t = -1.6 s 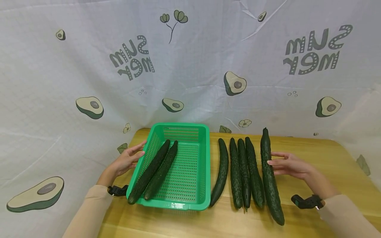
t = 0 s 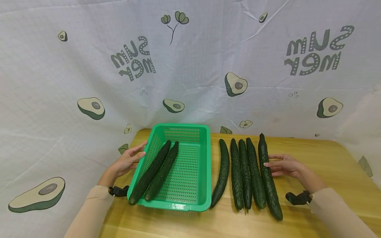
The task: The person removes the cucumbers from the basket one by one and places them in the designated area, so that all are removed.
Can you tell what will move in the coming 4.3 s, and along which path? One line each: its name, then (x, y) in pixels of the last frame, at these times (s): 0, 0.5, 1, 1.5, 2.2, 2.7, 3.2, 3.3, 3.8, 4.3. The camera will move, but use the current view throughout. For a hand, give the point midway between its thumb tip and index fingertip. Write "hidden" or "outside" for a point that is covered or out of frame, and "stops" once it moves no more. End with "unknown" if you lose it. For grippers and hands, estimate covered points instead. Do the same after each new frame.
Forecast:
right hand: (276, 162) (275, 162) (274, 162) (275, 163) (275, 153) (270, 136) (249, 124) (244, 122) (212, 125) (188, 133)

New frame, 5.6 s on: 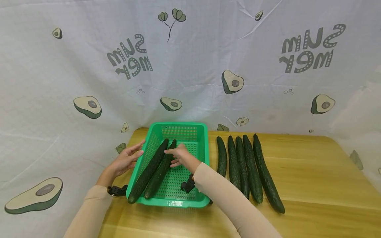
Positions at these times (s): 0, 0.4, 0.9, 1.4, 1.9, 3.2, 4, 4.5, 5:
thick dark green cucumber: (163, 169) (162, 169) (162, 170) (162, 168) (162, 165) (176, 158) (199, 155) (215, 154) (227, 157)
right hand: (177, 150) (177, 153) (178, 155) (178, 153) (178, 150) (192, 139) (217, 138) (233, 138) (245, 141)

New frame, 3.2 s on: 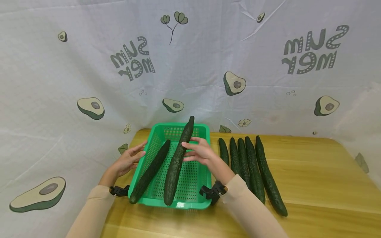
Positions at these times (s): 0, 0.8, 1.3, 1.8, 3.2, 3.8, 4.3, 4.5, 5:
thick dark green cucumber: (178, 159) (200, 156) (217, 155) (229, 158) (265, 165) (276, 168) (281, 172) (281, 174) (281, 175)
right hand: (194, 141) (219, 139) (235, 139) (247, 142) (282, 148) (289, 151) (290, 154) (289, 156) (290, 158)

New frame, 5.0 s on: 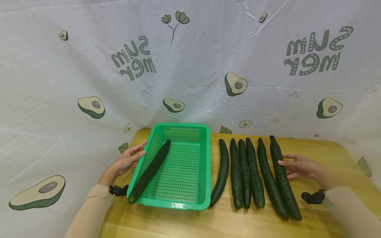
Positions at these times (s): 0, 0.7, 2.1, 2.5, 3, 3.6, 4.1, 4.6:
thick dark green cucumber: (282, 178) (282, 176) (273, 172) stops
right hand: (291, 160) (288, 162) (277, 140) (250, 126) (210, 127) (179, 139) (171, 150) (171, 153)

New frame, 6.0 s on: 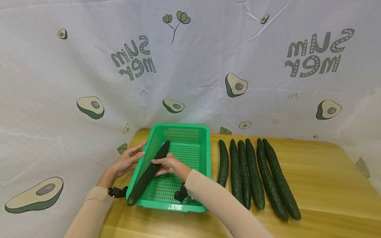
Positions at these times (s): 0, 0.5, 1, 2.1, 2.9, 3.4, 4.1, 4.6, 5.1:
extra-long dark green cucumber: (150, 173) (151, 172) (151, 171) (161, 172) (186, 164) (199, 162) (215, 163) (228, 166) (238, 168)
right hand: (161, 162) (164, 160) (164, 159) (175, 150) (199, 141) (214, 140) (229, 142) (242, 145) (252, 149)

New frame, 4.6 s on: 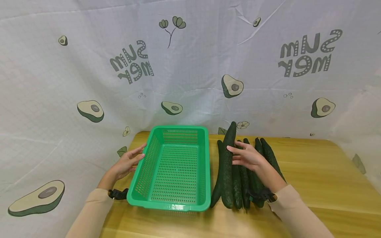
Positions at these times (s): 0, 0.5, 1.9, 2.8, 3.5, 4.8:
extra-long dark green cucumber: (227, 165) (236, 167) (288, 173) (294, 178) stops
right hand: (240, 144) (249, 148) (296, 151) (299, 158) (293, 156) (297, 163)

